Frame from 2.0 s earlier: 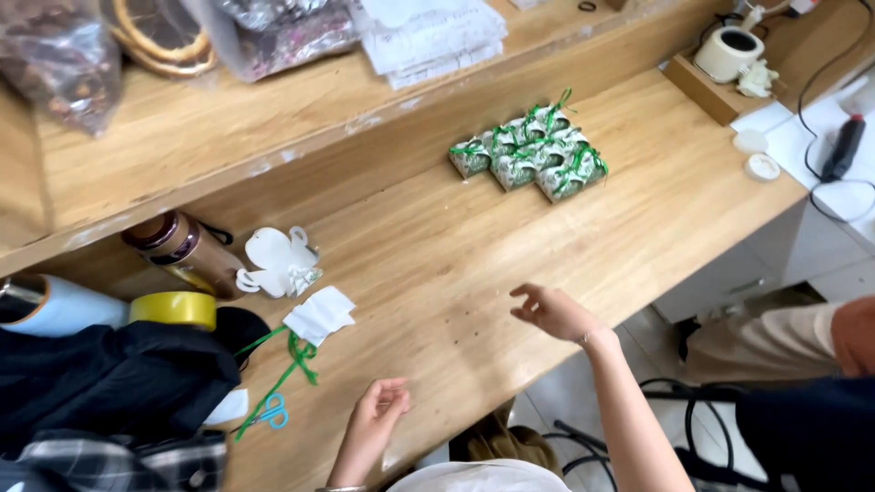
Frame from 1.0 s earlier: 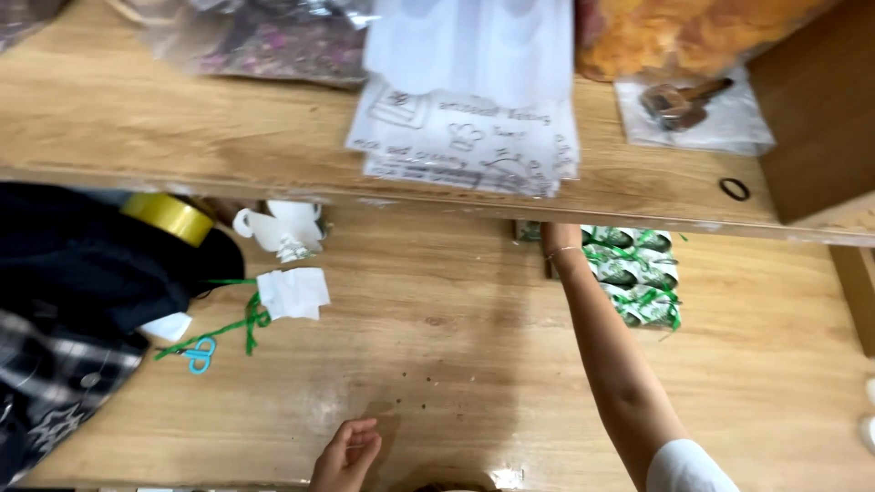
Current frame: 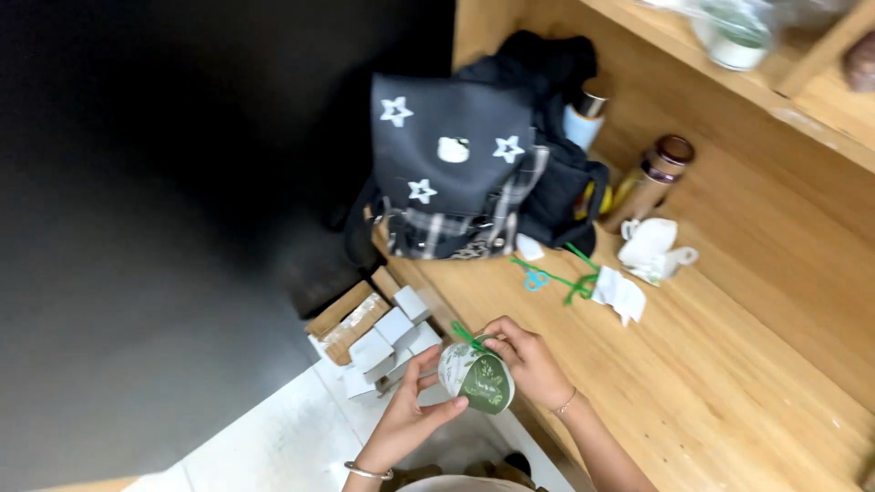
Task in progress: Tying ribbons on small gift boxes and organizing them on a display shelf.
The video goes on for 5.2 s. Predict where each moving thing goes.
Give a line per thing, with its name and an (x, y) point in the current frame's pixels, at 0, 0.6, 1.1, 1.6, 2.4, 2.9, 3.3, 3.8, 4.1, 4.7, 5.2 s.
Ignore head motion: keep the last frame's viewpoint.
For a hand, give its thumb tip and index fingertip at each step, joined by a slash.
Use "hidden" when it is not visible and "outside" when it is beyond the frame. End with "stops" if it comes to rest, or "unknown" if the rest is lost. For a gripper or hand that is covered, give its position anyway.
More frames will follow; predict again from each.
green and white leaf-print gift box with ribbon: (476, 376) (226, 427) outside outside outside hidden hidden hidden hidden hidden hidden
left hand: (464, 402)/(440, 348) (201, 468)/(189, 451) outside outside outside unknown
right hand: (489, 342)/(486, 338) (211, 388)/(207, 383) (61, 465)/(69, 474) outside outside unknown

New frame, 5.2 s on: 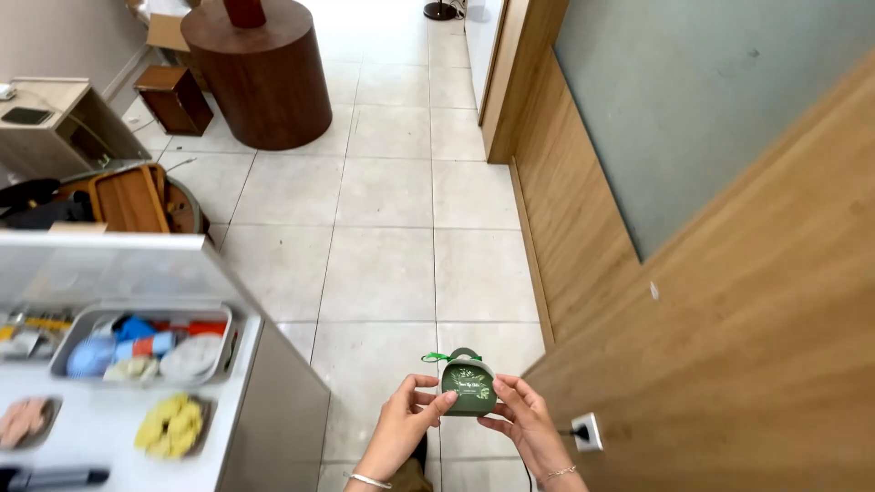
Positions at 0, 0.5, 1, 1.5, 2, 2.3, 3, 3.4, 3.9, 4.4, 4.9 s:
green and white leaf-print gift box with ribbon: (468, 385) (460, 203) (475, 112) (444, 51) outside outside outside outside outside outside outside
left hand: (452, 396)/(438, 386) (449, 197)/(439, 200) (468, 109)/(457, 116) (436, 43)/(426, 54) outside/(402, 3) outside outside outside outside outside outside
right hand: (502, 384)/(492, 382) (486, 196)/(479, 204) (495, 95)/(489, 106) (458, 37)/(453, 48) outside outside outside outside outside outside outside

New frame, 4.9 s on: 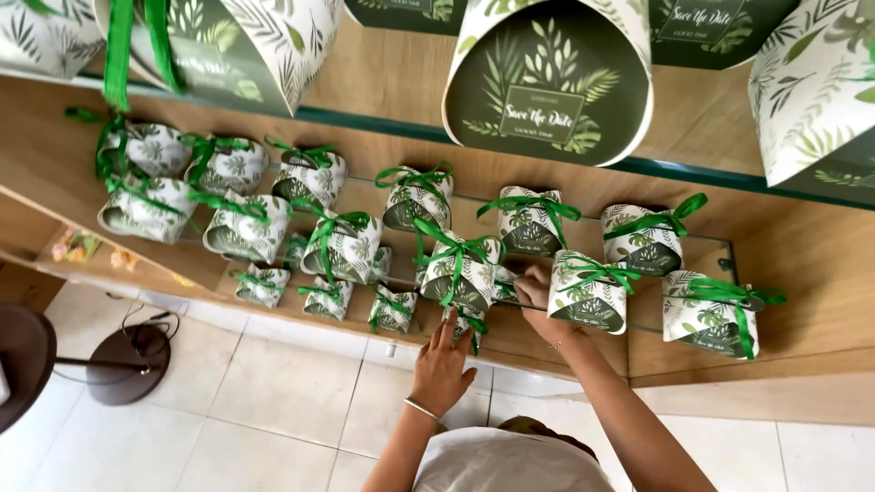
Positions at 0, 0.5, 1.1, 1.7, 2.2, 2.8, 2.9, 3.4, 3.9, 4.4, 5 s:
left hand: (473, 373)/(469, 329) (461, 371)/(458, 326) (441, 384)/(442, 353) (552, 488)/(557, 469) outside outside outside outside outside outside outside
right hand: (520, 286)/(519, 285) (506, 292)/(498, 280) (530, 388)/(551, 366) outside outside outside outside outside outside outside outside

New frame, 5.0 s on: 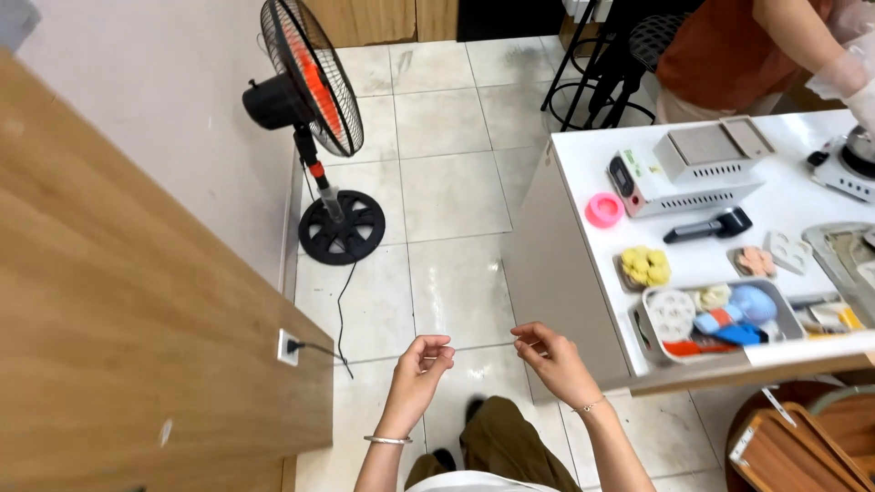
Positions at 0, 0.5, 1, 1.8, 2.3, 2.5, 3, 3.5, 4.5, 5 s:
left hand: (448, 355)/(449, 343) (448, 166)/(449, 162) (452, 65)/(454, 64) outside outside outside outside outside outside outside
right hand: (517, 343)/(513, 332) (513, 152)/(510, 150) (516, 63)/(514, 63) outside outside outside outside outside outside outside

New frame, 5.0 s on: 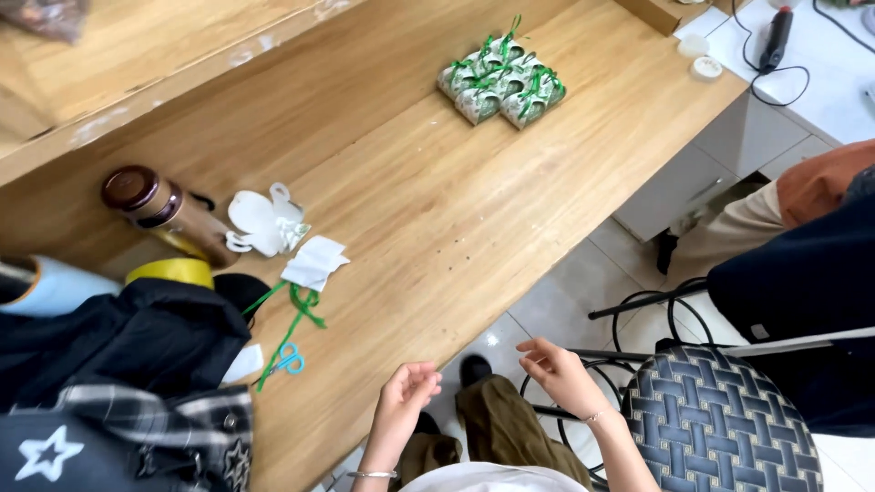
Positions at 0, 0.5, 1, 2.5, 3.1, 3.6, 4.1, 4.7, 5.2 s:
green and white leaf-print gift box with ribbon: (476, 104) (476, 104) (476, 104) (451, 269) outside outside outside outside outside
left hand: (432, 377)/(433, 369) (428, 300)/(426, 294) (451, 273)/(446, 271) (460, 264)/(420, 270) outside outside outside outside outside
right hand: (522, 361)/(519, 350) (529, 201)/(525, 195) (505, 85)/(501, 79) (448, 228)/(428, 230) outside outside outside outside outside

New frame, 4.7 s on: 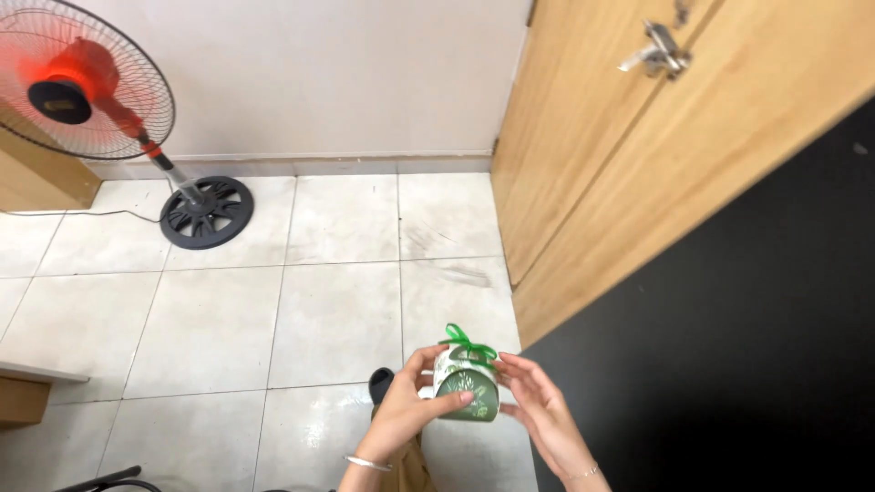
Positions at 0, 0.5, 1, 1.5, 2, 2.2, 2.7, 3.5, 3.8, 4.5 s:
green and white leaf-print gift box with ribbon: (466, 385) (315, 184) (199, 155) (87, 115) outside outside outside outside outside outside
left hand: (468, 398)/(449, 349) (326, 200)/(312, 176) (210, 161)/(199, 168) (95, 136)/(78, 155) outside outside outside outside outside outside
right hand: (516, 385)/(502, 356) (377, 191)/(375, 193) (229, 154)/(225, 146) (86, 105)/(84, 111) outside outside outside outside outside outside

